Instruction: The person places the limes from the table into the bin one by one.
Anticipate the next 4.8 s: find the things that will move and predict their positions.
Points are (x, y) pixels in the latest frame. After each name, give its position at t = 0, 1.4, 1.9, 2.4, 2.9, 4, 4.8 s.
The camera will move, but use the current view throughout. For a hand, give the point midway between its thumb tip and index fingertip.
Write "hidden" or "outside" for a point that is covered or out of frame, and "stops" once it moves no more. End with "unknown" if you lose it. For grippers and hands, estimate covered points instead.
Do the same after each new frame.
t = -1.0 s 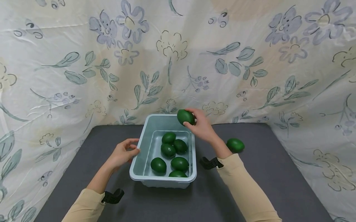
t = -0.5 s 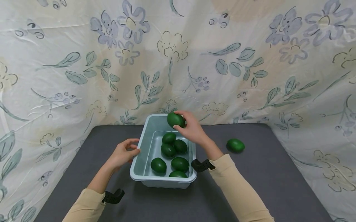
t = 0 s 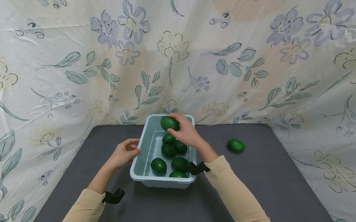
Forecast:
green lime: (170, 124) (167, 150) stops
right hand: (169, 123) (170, 124) (183, 120) (202, 123) (217, 130) (237, 138) (237, 143)

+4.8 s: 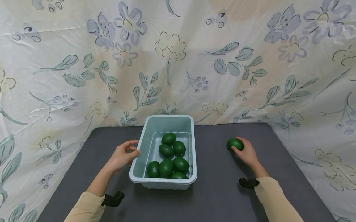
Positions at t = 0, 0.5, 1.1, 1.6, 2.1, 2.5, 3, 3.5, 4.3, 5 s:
green lime: (235, 145) (235, 145) (229, 140) (221, 134) (213, 128) (205, 123) (194, 120) (185, 119) (173, 122) (167, 125)
right hand: (237, 142) (236, 142) (229, 139) (221, 133) (213, 127) (204, 122) (194, 119) (184, 118) (172, 120) (166, 124)

